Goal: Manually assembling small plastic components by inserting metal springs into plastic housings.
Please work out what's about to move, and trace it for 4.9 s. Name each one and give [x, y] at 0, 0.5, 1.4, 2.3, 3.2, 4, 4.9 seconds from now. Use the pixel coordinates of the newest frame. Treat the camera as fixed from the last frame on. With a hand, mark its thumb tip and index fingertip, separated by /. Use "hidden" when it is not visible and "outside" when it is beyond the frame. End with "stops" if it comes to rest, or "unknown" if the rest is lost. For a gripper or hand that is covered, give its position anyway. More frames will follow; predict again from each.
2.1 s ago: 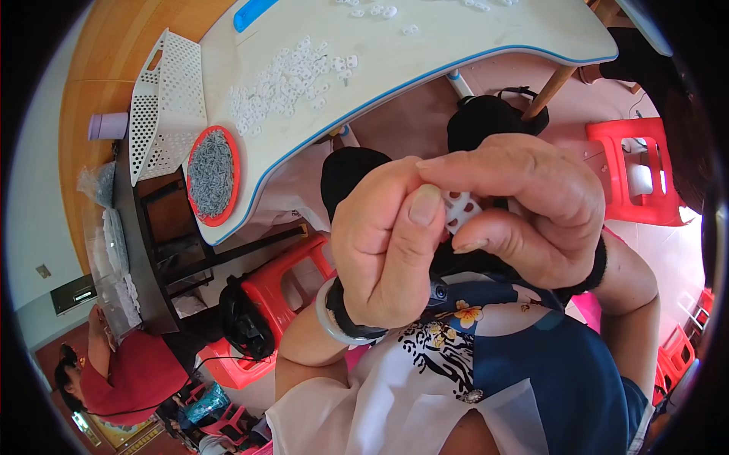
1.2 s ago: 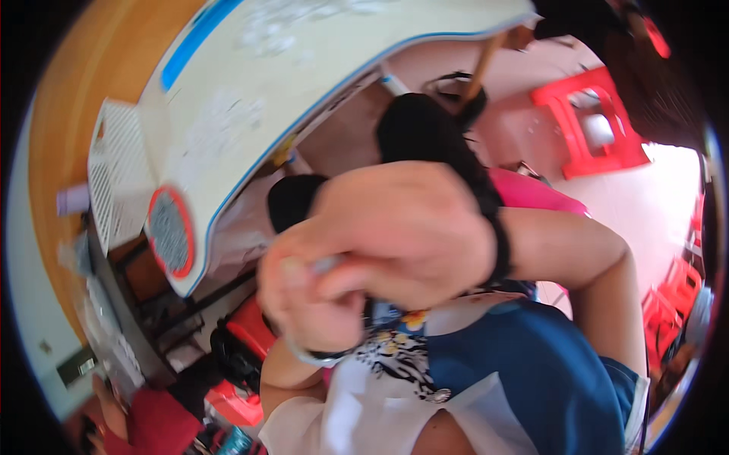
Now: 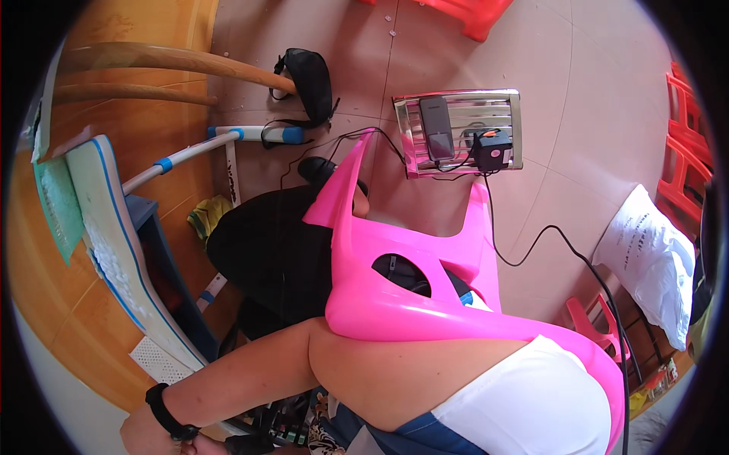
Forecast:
left hand: [158, 451]/outside outside outside outside outside outside outside/[178, 452]
right hand: outside outside outside outside outside outside outside/[167, 453]

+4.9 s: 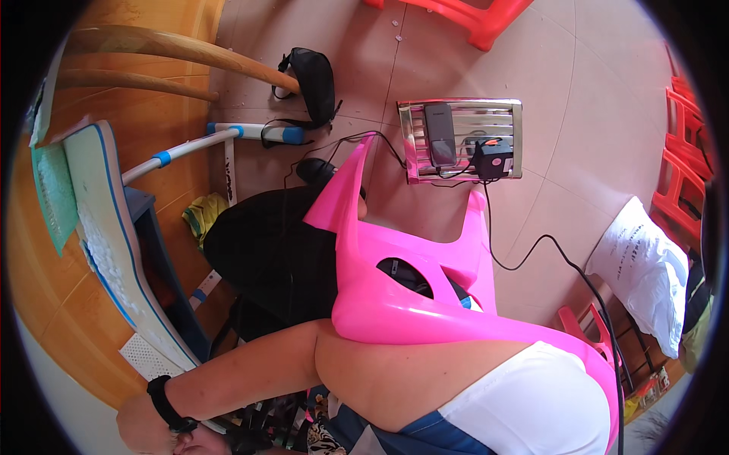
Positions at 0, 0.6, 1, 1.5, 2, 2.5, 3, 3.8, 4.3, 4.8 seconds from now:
white plastic housing assembly: hidden [171, 428] [190, 422] hidden hidden hidden hidden hidden hidden hidden
white plastic insert with spring: hidden hidden hidden hidden hidden hidden [163, 360] [169, 356] [184, 346] [168, 343]
white oval plastic housing: hidden hidden hidden hidden hidden hidden hidden [126, 322] [141, 300] [130, 336]
left hand: [158, 454]/[169, 450] [178, 431]/[178, 419] [192, 428]/[200, 422] [165, 395]/[169, 391] [174, 364]/[169, 362] [175, 341]/[173, 343] [170, 365]/[168, 366] [133, 326]/[132, 326] [143, 303]/[143, 303] [134, 339]/[128, 328]
right hand: [165, 453]/[156, 449] [179, 436]/[171, 420] [151, 351]/[143, 346] [152, 325]/[148, 319] [149, 317]/[146, 313] [150, 318]/[147, 314] [149, 332]/[147, 326] [167, 356]/[169, 354] [187, 345]/[182, 345] [170, 341]/[165, 342]

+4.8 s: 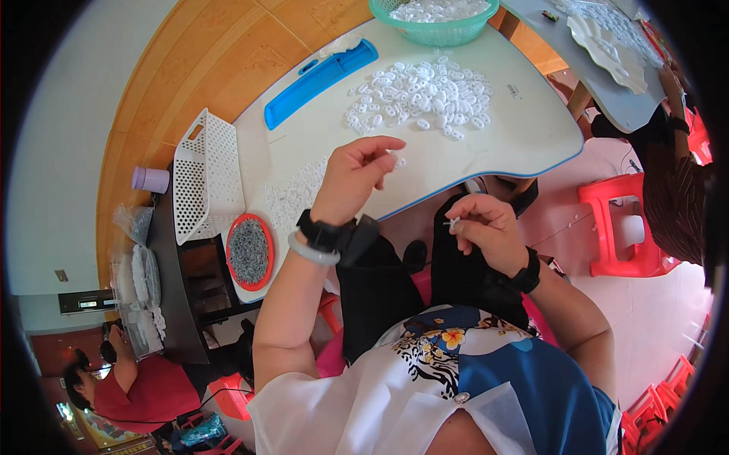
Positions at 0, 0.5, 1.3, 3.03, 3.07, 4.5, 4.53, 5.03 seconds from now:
white plastic insert with spring: [453, 224] [469, 242] [442, 294] [438, 276] [438, 276] hidden hidden hidden
white oval plastic housing: [388, 156] [425, 265] [423, 289] [425, 282] [424, 282] [421, 296] [421, 297] [415, 300]
left hand: [392, 164]/[400, 153] [422, 282]/[430, 244] [424, 309]/[426, 272] [428, 299]/[421, 264] [428, 300]/[421, 265] [402, 303]/[424, 276] [401, 304]/[424, 277] [398, 302]/[422, 286]
right hand: [459, 226]/[451, 220] [479, 243]/[471, 230] [457, 295]/[441, 287] [438, 292]/[427, 257] [437, 290]/[424, 255] [413, 321]/[413, 287] [412, 321]/[413, 288] [404, 322]/[405, 295]

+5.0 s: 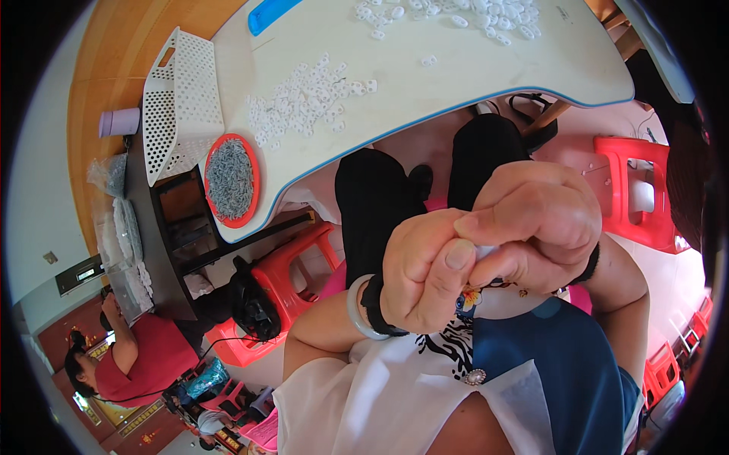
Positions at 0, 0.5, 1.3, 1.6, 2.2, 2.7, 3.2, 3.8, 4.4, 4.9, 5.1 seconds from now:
white oval plastic housing: [484, 250] [318, 156] hidden hidden hidden hidden hidden hidden hidden hidden hidden
left hand: [457, 252]/[484, 226] [290, 164]/[320, 181] [168, 144]/[168, 144] [231, 137]/[228, 133] [367, 96]/[354, 77] [320, 103]/[319, 94] [340, 82]/[335, 74] [327, 86]/[322, 79] [336, 85]/[328, 78] [344, 81]/[334, 77] [338, 73]/[330, 71]
right hand: [469, 286]/[476, 244] [444, 197]/[435, 149] [683, 195]/outside outside [519, 60]/[513, 48] [481, 77]/[481, 70] stops

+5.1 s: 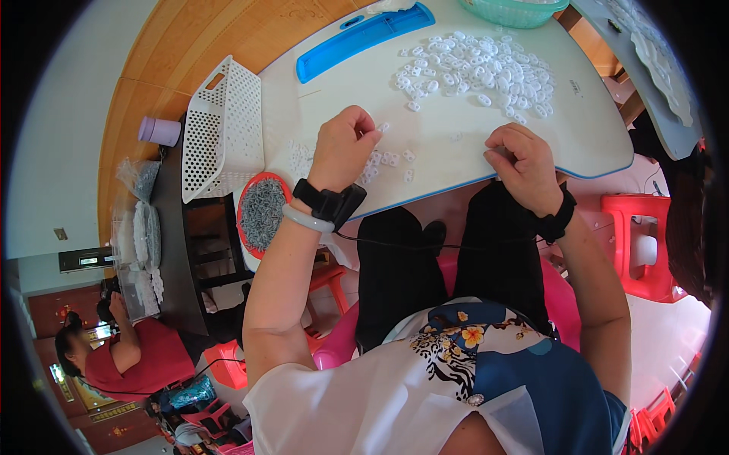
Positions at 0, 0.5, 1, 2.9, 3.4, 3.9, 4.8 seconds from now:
small white plastic insert with spring: [379, 130] [442, 205] [460, 262] [468, 237] stops
left hand: [376, 137]/[369, 134] [433, 211]/[429, 193] [453, 275]/[439, 235] [365, 153]/[361, 148] [365, 163]/[358, 157] [366, 154]/[361, 151] [443, 219]/[442, 194]
right hand: [496, 156]/[497, 149] [496, 179]/[492, 169] [470, 273]/[464, 263] [471, 242]/[471, 240] unknown

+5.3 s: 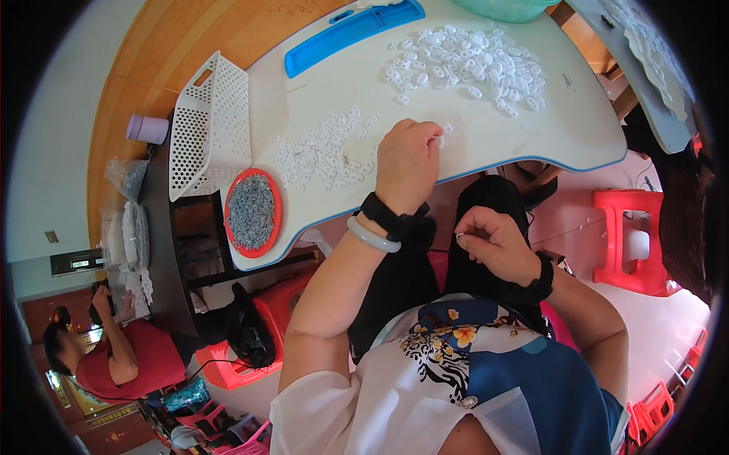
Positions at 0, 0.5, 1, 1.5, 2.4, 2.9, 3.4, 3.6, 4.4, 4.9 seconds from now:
left hand: [434, 141]/[435, 131] [438, 132]/[433, 124] [445, 131]/[436, 129] [410, 119]/[404, 117] [380, 99]/[375, 92] [377, 99]/[372, 92] [377, 98]/[371, 91] [377, 99]/[370, 91] [367, 99]/[364, 93] [368, 99]/[364, 93]
right hand: [461, 243]/[463, 241] [456, 246]/[457, 243] [444, 246]/[444, 243] [381, 251]/[374, 247] [398, 226]/[389, 218] [399, 220]/[389, 211] [399, 223]/[389, 213] [398, 226]/[388, 217] [389, 238]/[379, 226] [384, 243]/[374, 231]

